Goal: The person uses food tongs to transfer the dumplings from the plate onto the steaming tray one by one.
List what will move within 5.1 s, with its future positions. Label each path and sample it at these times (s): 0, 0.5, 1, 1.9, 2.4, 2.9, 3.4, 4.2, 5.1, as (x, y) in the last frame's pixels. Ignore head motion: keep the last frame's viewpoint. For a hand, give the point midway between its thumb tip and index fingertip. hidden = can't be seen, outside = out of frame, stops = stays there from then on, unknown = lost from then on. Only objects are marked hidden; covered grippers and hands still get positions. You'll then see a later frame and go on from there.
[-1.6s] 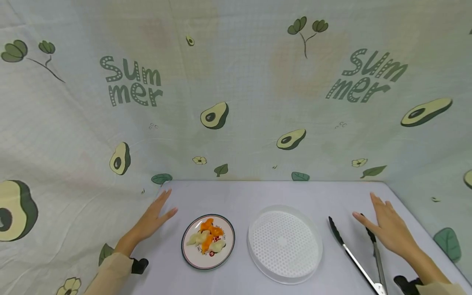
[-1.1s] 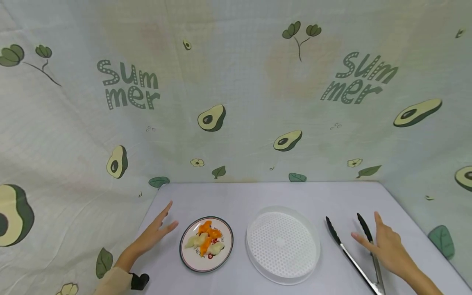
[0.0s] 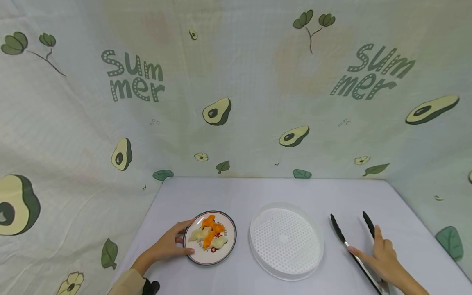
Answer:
metal tongs with black tips: (368, 255) (368, 255) (367, 255) (372, 241) (348, 234) (319, 234) (283, 247) (262, 262) (252, 263)
right hand: (372, 240) (371, 245) (371, 247) (374, 228) (346, 223) (314, 224) (277, 237) (250, 256) (241, 261)

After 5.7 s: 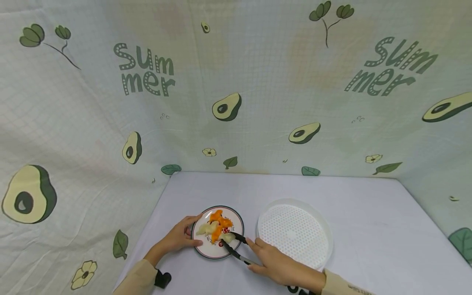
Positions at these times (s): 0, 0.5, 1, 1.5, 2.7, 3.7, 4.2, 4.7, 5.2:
metal tongs with black tips: (260, 261) (261, 261) (266, 258) (285, 248) (315, 235) (318, 236) (318, 234) (299, 234) (276, 236)
pale white dumpling: (227, 238) (228, 238) (232, 232) (249, 217) (287, 210) stops
right hand: (247, 257) (247, 258) (252, 252) (273, 239) (307, 230) (312, 231) (310, 227) (290, 226) (265, 229)

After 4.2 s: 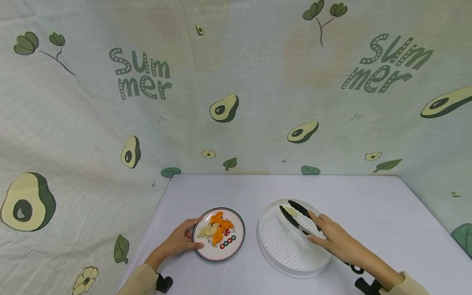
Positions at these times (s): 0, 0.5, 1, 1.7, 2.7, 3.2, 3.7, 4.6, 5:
metal tongs with black tips: (319, 234) (299, 234) (276, 237) (260, 241) (254, 244) (254, 243) (266, 237) (304, 240) (308, 242)
orange dumpling: (226, 225) (226, 225) (226, 225) (226, 225) (226, 224) (227, 223) (234, 213) (270, 213) (276, 216)
right hand: (310, 227) (290, 226) (264, 230) (248, 238) (242, 241) (243, 240) (255, 232) (294, 235) (299, 237)

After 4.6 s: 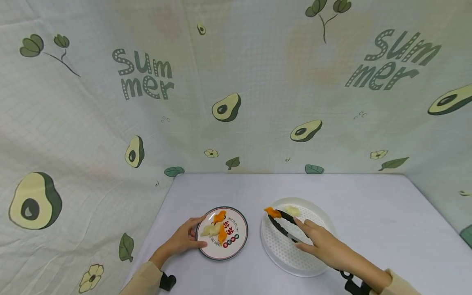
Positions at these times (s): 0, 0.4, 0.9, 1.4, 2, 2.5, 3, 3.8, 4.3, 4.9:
metal tongs with black tips: (308, 240) (312, 242) (312, 241) (313, 240) (299, 240) (277, 249) (261, 259) (251, 262) stops

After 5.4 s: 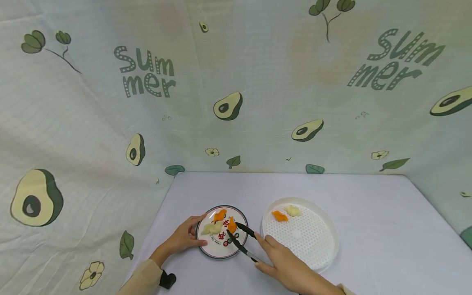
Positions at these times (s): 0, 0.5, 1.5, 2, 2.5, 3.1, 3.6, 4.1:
metal tongs with black tips: (266, 262) (290, 257) (306, 257) (305, 257) (311, 255) (292, 246) (270, 244) (256, 242)
orange dumpling: (232, 225) (255, 218) (272, 226) stops
right hand: (255, 252) (281, 249) (296, 251) (296, 251) (299, 248) (281, 236) (256, 239) (244, 240)

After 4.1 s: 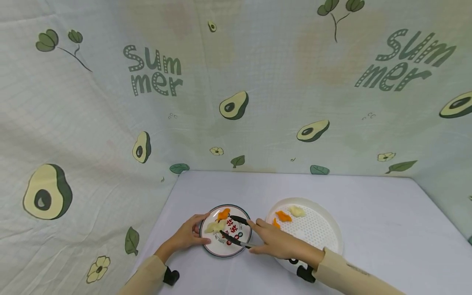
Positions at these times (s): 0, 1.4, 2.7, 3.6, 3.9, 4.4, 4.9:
metal tongs with black tips: (260, 242) (255, 241) (254, 241) (268, 241) (277, 240) (302, 243) (328, 249)
pale white dumpling: (220, 226) (220, 226) (222, 227) (230, 223) (239, 219) (262, 218) (286, 221)
right hand: (248, 239) (244, 241) (241, 241) (254, 238) (264, 236) (289, 237) (316, 242)

